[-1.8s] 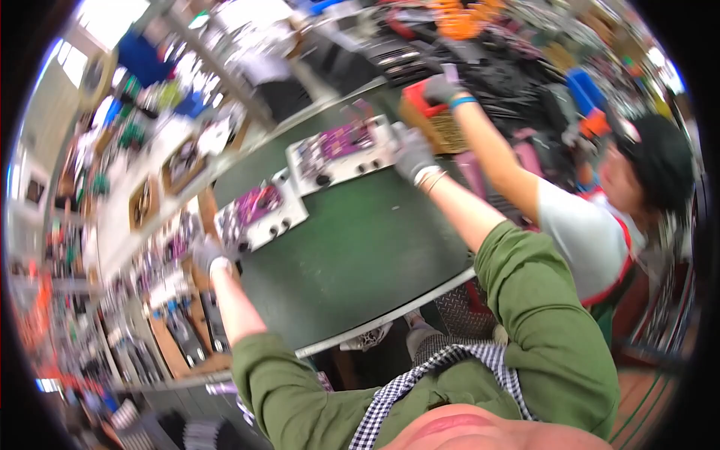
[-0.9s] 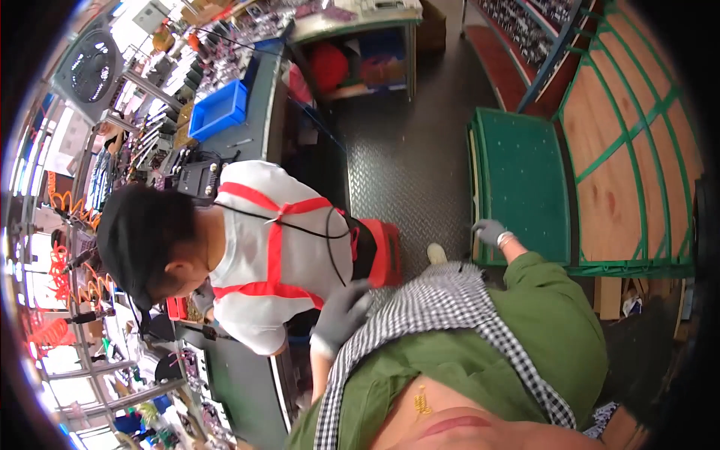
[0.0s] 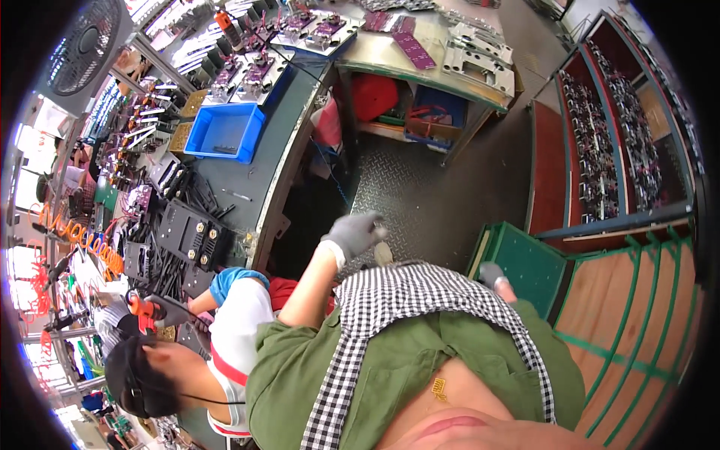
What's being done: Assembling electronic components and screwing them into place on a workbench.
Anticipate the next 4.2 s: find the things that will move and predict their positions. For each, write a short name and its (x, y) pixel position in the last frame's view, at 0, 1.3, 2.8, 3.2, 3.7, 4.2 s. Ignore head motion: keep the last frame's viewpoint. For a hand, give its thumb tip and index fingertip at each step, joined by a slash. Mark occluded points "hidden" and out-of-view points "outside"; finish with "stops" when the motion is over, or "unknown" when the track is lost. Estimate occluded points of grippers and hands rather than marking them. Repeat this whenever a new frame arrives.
metal panel with purple circuit board: (297, 28) (300, 29) (128, 269) (129, 307) (138, 298) (137, 296)
metal panel with purple circuit board: (330, 34) (323, 21) (143, 184) (135, 251) stops
left hand: (384, 232)/(378, 219) (296, 60)/(295, 61) (144, 283)/(149, 280) (147, 312)/(153, 306) (159, 304)/(163, 304) (150, 301)/(150, 305)
right hand: (478, 270)/(480, 272) (356, 34)/(355, 35) (163, 138)/(159, 141) (149, 228)/(148, 225) (147, 260)/(146, 258) (167, 175)/(166, 178)

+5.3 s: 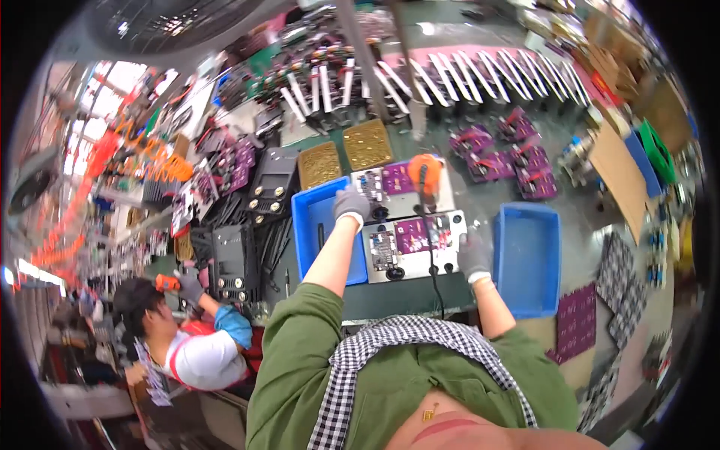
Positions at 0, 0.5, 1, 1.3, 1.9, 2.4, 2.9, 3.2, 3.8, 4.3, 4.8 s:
metal panel with purple circuit board: (399, 186) (397, 190) (412, 183) (411, 187) (268, 256) (210, 277) (192, 263) (197, 255) (201, 243) (199, 249) (192, 253)
metal panel with purple circuit board: (414, 245) (411, 245) (414, 246) (413, 249) (430, 239) (538, 206) (346, 234) (272, 165) (260, 139) stops
left hand: (361, 194)/(351, 192) (382, 175)/(364, 175) (376, 164)/(377, 164) (369, 164)/(369, 169) (232, 278)/(242, 266) (207, 300)/(211, 289) (202, 272)/(200, 262) (203, 268)/(202, 259) (216, 261)/(215, 254) (219, 258)/(224, 265) (216, 252)/(217, 245)
right hand: (465, 234)/(468, 232) (468, 234)/(470, 234) (468, 234)/(471, 234) (465, 234)/(469, 236) (488, 223)/(486, 222) (567, 259)/(577, 261) (442, 290)/(458, 271) (330, 185)/(337, 183) (285, 161)/(294, 156) (294, 200)/(294, 198) (352, 319)/(355, 313)

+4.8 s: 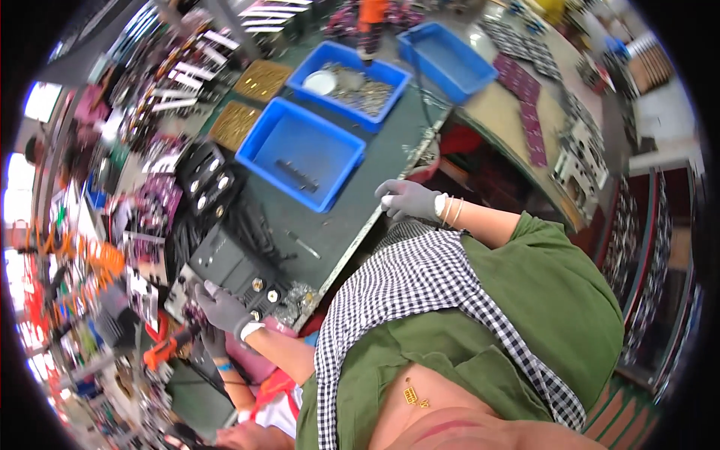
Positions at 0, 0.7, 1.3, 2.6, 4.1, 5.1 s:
bare metal plate with cutout: hidden (590, 152) (590, 152) (591, 148) (592, 186) (578, 179)
left hand: (208, 286)/(202, 283) (457, 116)/(451, 104) (507, 162)/(502, 153) (454, 171)/(410, 153) (423, 311)/(399, 303) (460, 269)/(436, 263)
right hand: (386, 206)/(382, 203) (513, 146)/(530, 132) (578, 183)/(593, 175) (584, 167)/(591, 145) (566, 208)/(573, 181) (565, 207)/(567, 173)

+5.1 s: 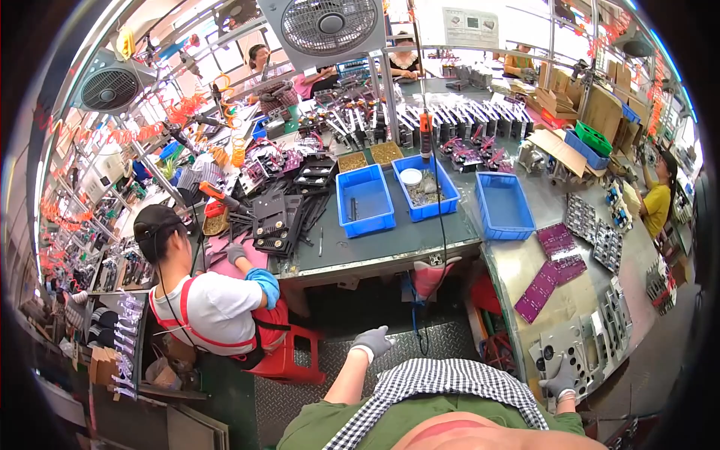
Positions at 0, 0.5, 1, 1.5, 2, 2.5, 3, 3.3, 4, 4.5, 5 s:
bare metal plate with cutout: (568, 354) (566, 356) (602, 344) (624, 365) (557, 369) (578, 336) (455, 263) (381, 203) (349, 175) (356, 219) (358, 213)
bare metal plate with cutout: (544, 366) (544, 366) (544, 366) (544, 366) (541, 376) (570, 345) (460, 275) (390, 217) (354, 187) (360, 193) (359, 194)
left hand: (394, 341)/(384, 326) (409, 343)/(400, 329) (420, 332)/(414, 314) (450, 343)/(446, 326) (453, 358)/(447, 340) (434, 358)/(423, 341) (375, 256)/(364, 235) (357, 238)/(355, 231) (322, 213)/(316, 205) (368, 193)/(366, 194) (355, 194)/(356, 179)
right hand: (540, 384)/(566, 353) (539, 382)/(568, 352) (576, 365)/(601, 348) (597, 381)/(621, 365) (524, 386)/(540, 365) (549, 361)/(569, 334) (450, 300)/(465, 268) (381, 238)/(387, 208) (357, 204)/(351, 187) (359, 248)/(349, 232) (355, 253)/(346, 223)

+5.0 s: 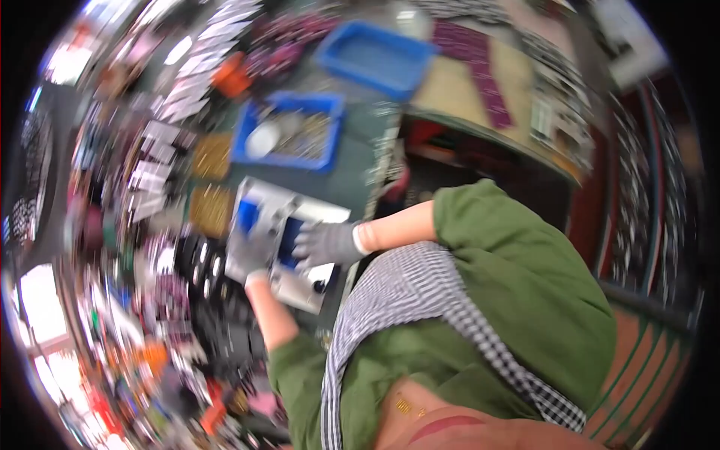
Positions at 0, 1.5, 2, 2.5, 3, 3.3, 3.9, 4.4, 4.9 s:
bare metal plate with cutout: hidden (526, 93) (278, 224) (191, 151) (235, 123) (288, 122) (294, 130) (316, 114) (316, 114)
bare metal plate with cutout: hidden (562, 96) (282, 230) (193, 149) (234, 119) (241, 105) (247, 135) (269, 107) (269, 107)
left hand: (256, 229)/(235, 218) (490, 113)/(452, 83) (277, 279)/(259, 213) (228, 154)/(193, 154) (252, 132)/(243, 140) (311, 134)/(293, 133) (335, 152)/(291, 130) (353, 162)/(328, 163) (478, 142)/(456, 132)
right hand: (342, 264)/(301, 264) (558, 77)/(546, 67) (269, 149)/(260, 160) (334, 154)/(330, 150) (331, 151)/(312, 150) (306, 70)/(298, 75) (272, 100)/(267, 91) (524, 126)/(533, 104) (556, 96)/(563, 83)

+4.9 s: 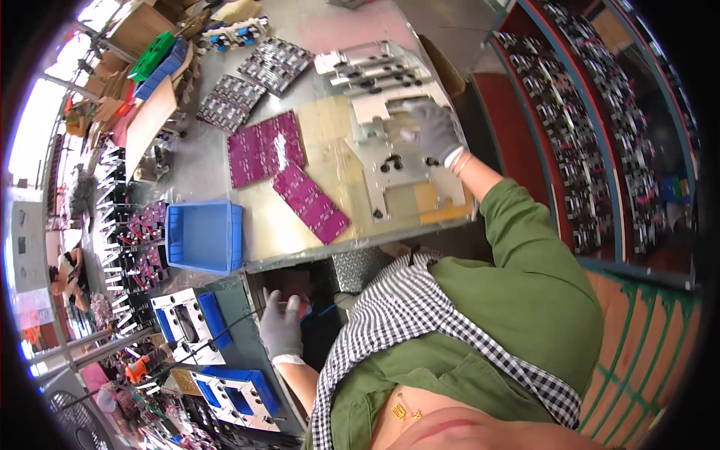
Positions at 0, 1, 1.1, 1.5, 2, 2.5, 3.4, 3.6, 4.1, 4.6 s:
bare metal plate with cutout: (377, 77) (308, 66) (288, 75) (184, 207) (215, 208) (236, 224) (232, 228) (232, 227) (212, 240) (212, 240)
bare metal plate with cutout: (368, 63) (305, 70) (284, 80) (175, 219) (159, 227) (188, 216) (189, 218) (190, 216) (180, 230) (180, 230)
purple circuit board with red wires: hidden hidden hidden (159, 203) (159, 203) (159, 203) (159, 203) (159, 203) (176, 197) (137, 200)
purple circuit board with red wires: hidden hidden hidden (150, 208) (150, 208) (150, 208) (150, 208) (150, 208) (158, 209) (128, 220)
left hand: (294, 302)/(277, 295) (315, 334)/(295, 335) (308, 333)/(288, 333) (251, 337)/(238, 338) (187, 275)/(177, 270) (202, 215)/(195, 210) (197, 221)/(187, 217) (202, 222)/(196, 219) (176, 271)/(167, 265) (148, 282)/(138, 278)
right hand: (402, 134)/(405, 107) (340, 88)/(318, 68) (322, 96)/(299, 77) (210, 201)/(188, 204) (236, 206)/(213, 207) (249, 221)/(232, 226) (245, 196)/(248, 168) (247, 192)/(243, 165) (153, 212)/(160, 197) (123, 216)/(123, 212)

